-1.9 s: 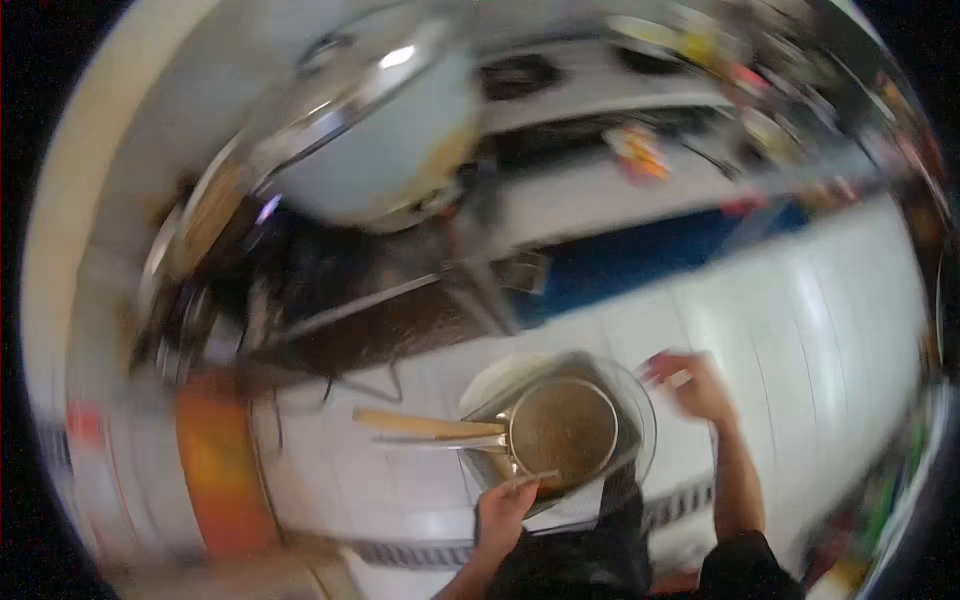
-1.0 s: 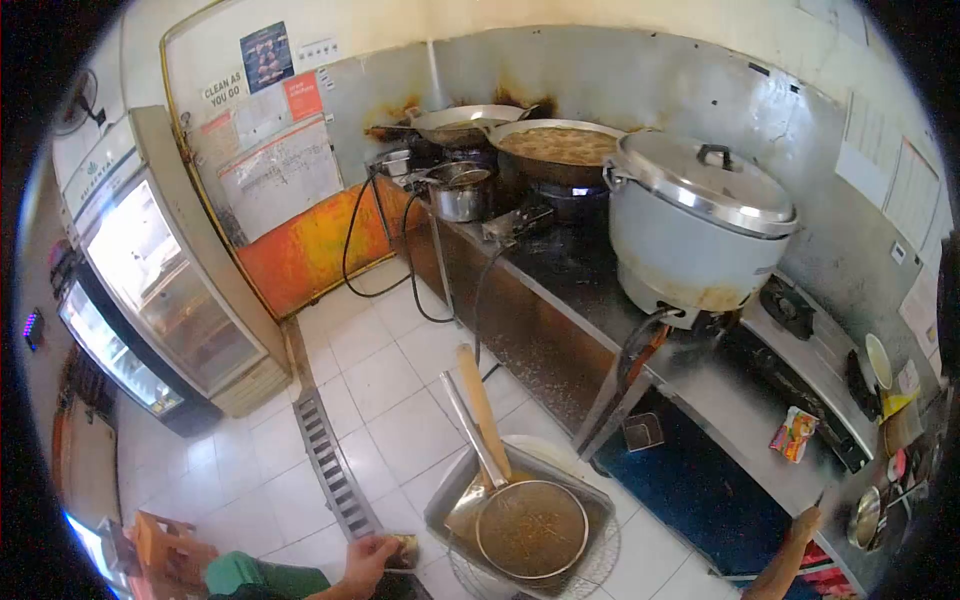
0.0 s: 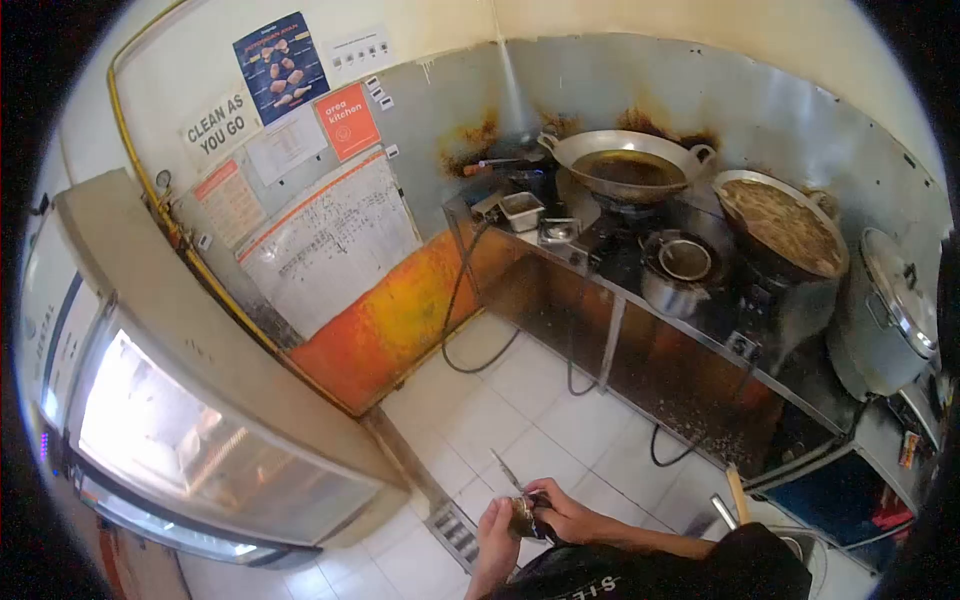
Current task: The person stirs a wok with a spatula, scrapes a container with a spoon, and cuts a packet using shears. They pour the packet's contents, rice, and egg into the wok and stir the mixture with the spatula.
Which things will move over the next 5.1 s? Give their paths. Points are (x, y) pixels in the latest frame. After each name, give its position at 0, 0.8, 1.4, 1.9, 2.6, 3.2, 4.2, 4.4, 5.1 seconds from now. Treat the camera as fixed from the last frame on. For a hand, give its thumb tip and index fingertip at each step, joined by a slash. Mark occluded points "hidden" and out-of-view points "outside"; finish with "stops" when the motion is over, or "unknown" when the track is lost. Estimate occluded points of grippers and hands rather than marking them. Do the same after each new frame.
small clear sauce packet: (519, 516) (439, 203) (474, 161) (490, 157) (500, 168) (535, 191) (500, 120) (507, 108) (521, 124)
black-handled kitchen shears: (522, 490) (449, 160) (467, 113) (472, 104) (480, 110) (515, 155) hidden hidden hidden
left hand: (502, 502)/(518, 501) (443, 202)/(444, 200) (480, 163)/(476, 155) (493, 162)/(494, 152) (501, 173)/(509, 164) (526, 196)/(540, 196) (495, 113)/(498, 118) (497, 108)/(497, 109) (532, 132)/(534, 129)
right hand: (538, 507)/(529, 488) (476, 228)/(482, 219) (487, 171)/(504, 167) (485, 165)/(502, 166) (494, 172)/(507, 174) (530, 196)/(537, 207) (505, 122)/(504, 127) (510, 107)/(514, 112) (525, 130)/(531, 129)

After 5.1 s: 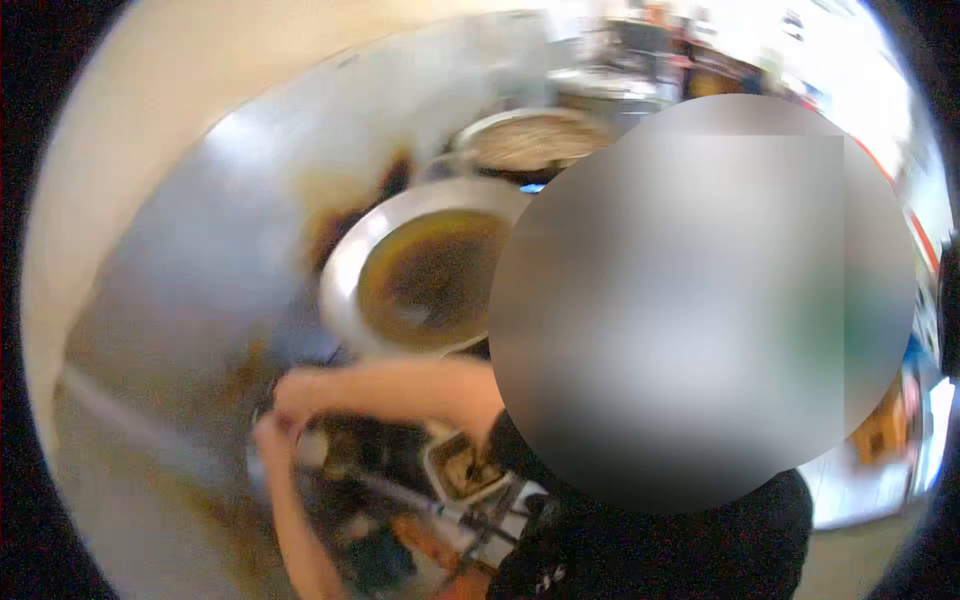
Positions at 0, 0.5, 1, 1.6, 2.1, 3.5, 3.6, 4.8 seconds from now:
small clear sauce packet: (293, 424) (301, 421) (306, 421) (311, 427) (309, 430) (297, 426) (290, 409) (871, 303)
left hand: (298, 415)/(287, 409) (308, 423)/(301, 415) (318, 418)/(310, 415) (315, 426)/(312, 420) (314, 428)/(310, 427) (293, 421)/(287, 418) (287, 412)/(281, 410) (871, 303)/(867, 301)
right hand: (297, 425)/(293, 414) (305, 414)/(306, 408) (312, 408)/(308, 403) (316, 422)/(311, 409) (312, 427)/(306, 415) (718, 459)/(718, 465) (726, 441)/(724, 447) (819, 465)/(816, 466)

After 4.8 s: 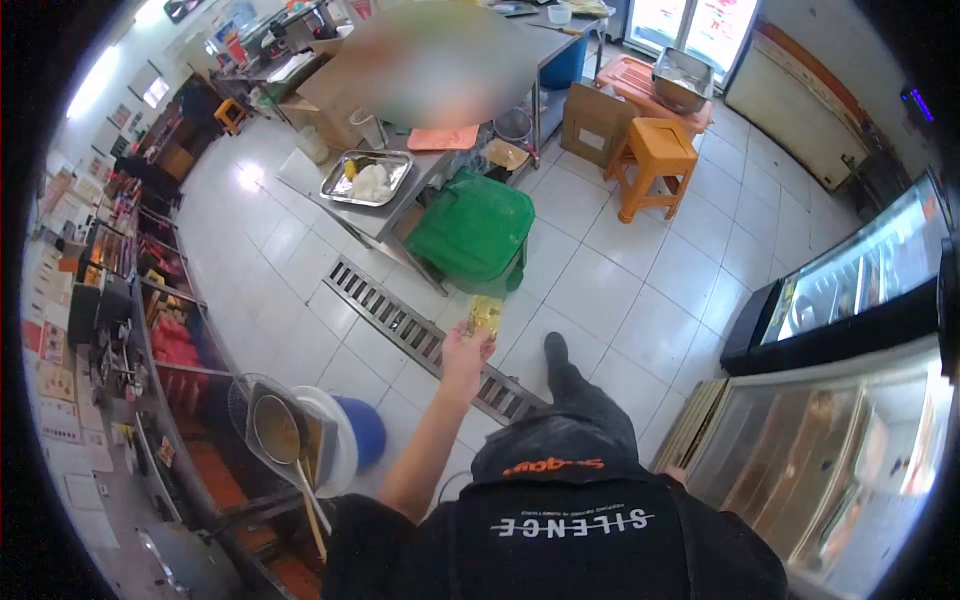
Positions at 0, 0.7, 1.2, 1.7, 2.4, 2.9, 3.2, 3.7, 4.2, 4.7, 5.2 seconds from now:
small clear sauce packet: (485, 316) (532, 252) (520, 254) hidden hidden hidden hidden hidden hidden hidden hidden
left hand: (486, 334)/(474, 323) (537, 256)/(536, 254) (521, 254)/(520, 254) (523, 391)/(528, 398) outside/(583, 598) outside outside outside outside stops
right hand: (664, 463)/(662, 466) (674, 316)/(671, 321) (667, 314)/(664, 318) (636, 332)/(641, 335) (526, 490)/(529, 483) outside unknown

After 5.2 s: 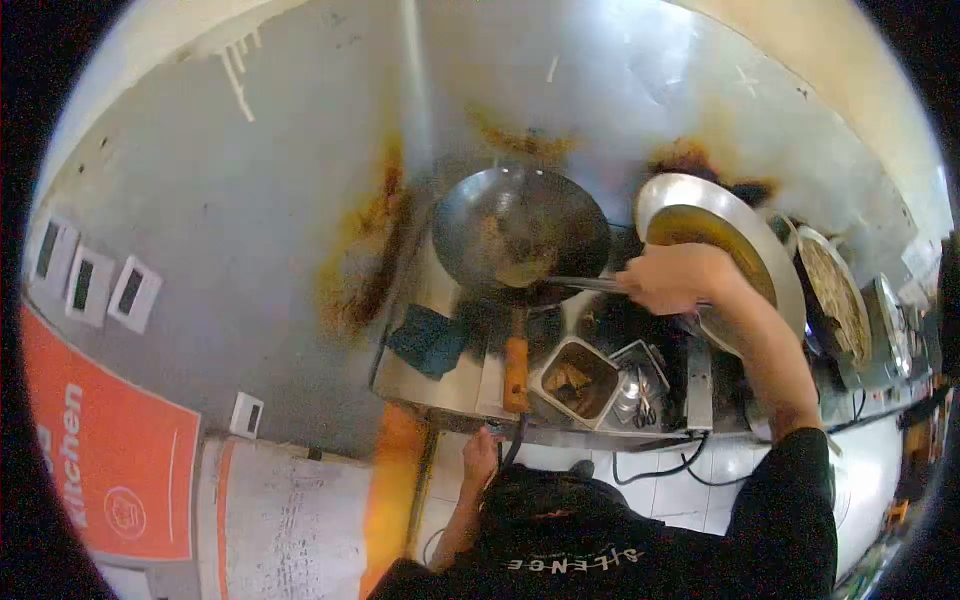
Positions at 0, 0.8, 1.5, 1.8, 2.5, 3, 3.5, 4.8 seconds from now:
long metal spatula: (576, 282) (566, 287) (618, 260) (572, 280) (547, 289) (581, 283) (636, 270) (581, 287)
left hand: (486, 429)/(498, 439) (491, 430)/(503, 436) (491, 432)/(501, 437) (490, 430)/(502, 438) (451, 467)/(461, 466) (436, 527)/(449, 533) (434, 504)/(444, 511) (444, 500)/(452, 507)
right hand: (634, 297)/(626, 291) (607, 324)/(607, 320) (651, 248)/(666, 253) (600, 306)/(608, 304) (582, 339)/(567, 314) (599, 336)/(598, 323) (637, 240)/(658, 242) (585, 333)/(587, 327)

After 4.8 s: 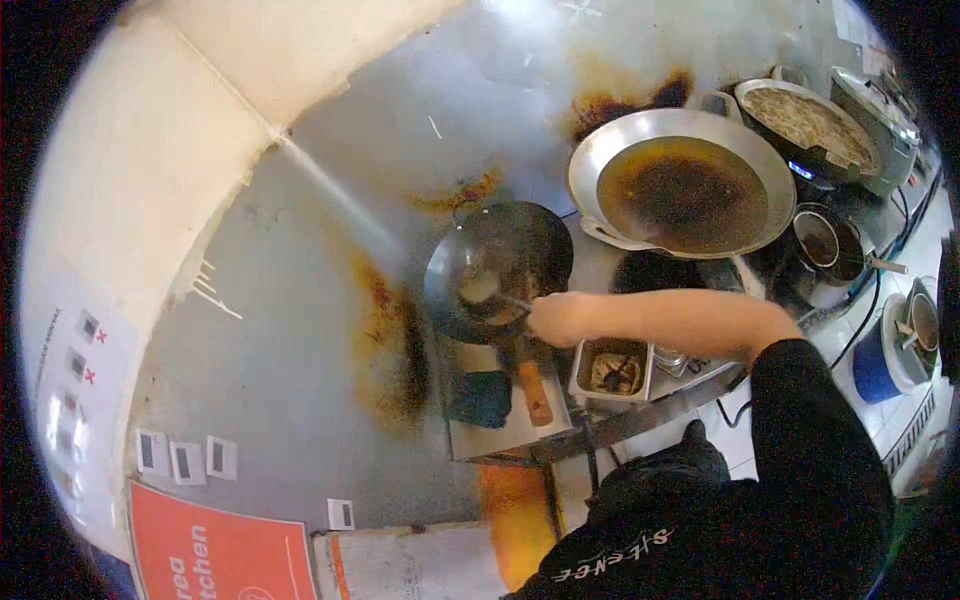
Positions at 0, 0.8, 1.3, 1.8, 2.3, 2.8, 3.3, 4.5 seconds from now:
long metal spatula: (516, 303) (578, 304) (542, 279) (556, 272) (535, 285) (509, 233) (543, 323) hidden
left hand: (558, 524)/(568, 527) (566, 497)/(575, 499) (522, 446)/(534, 433) (553, 395)/(571, 392) (563, 452)/(566, 448) (575, 448)/(575, 446) (630, 451)/(632, 453) (888, 445)/(885, 446)
right hand: (560, 331)/(563, 324) (632, 358)/(630, 336) (549, 298)/(533, 283) (522, 266)/(526, 275) (529, 272)/(542, 282) (474, 218)/(489, 232) (558, 354)/(565, 323) unknown

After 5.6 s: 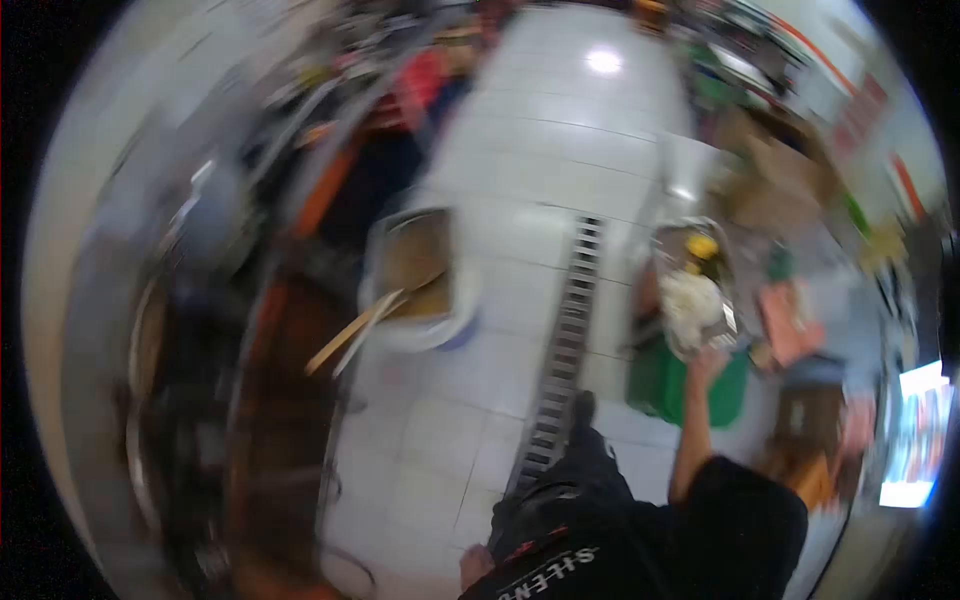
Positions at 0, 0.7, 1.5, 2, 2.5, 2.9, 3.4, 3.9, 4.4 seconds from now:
rectangular steel tray: (694, 288) (219, 567) (153, 569) (131, 560) (110, 527) (152, 502) (429, 567) (709, 321) (714, 293)
mound of white rice: (691, 306) (248, 537) (162, 546) (179, 550) (179, 550) (179, 550) hidden hidden hidden
yellow cooked egg: (701, 246) (206, 528) (174, 558) (173, 552) (173, 552) (173, 552) hidden hidden hidden
left hand: (473, 541)/(475, 538) (399, 599)/(403, 598) outside outside outside outside (332, 498)/(336, 497) (398, 408)/(404, 405) (420, 552)/(427, 555)
right hand: (701, 347)/(705, 347) (250, 556)/(242, 542) (149, 557)/(141, 554) (128, 555)/(124, 553) (110, 525)/(106, 518) (185, 538)/(185, 529) (450, 575)/(468, 568) (694, 352)/(704, 351) (536, 433)/(544, 430)

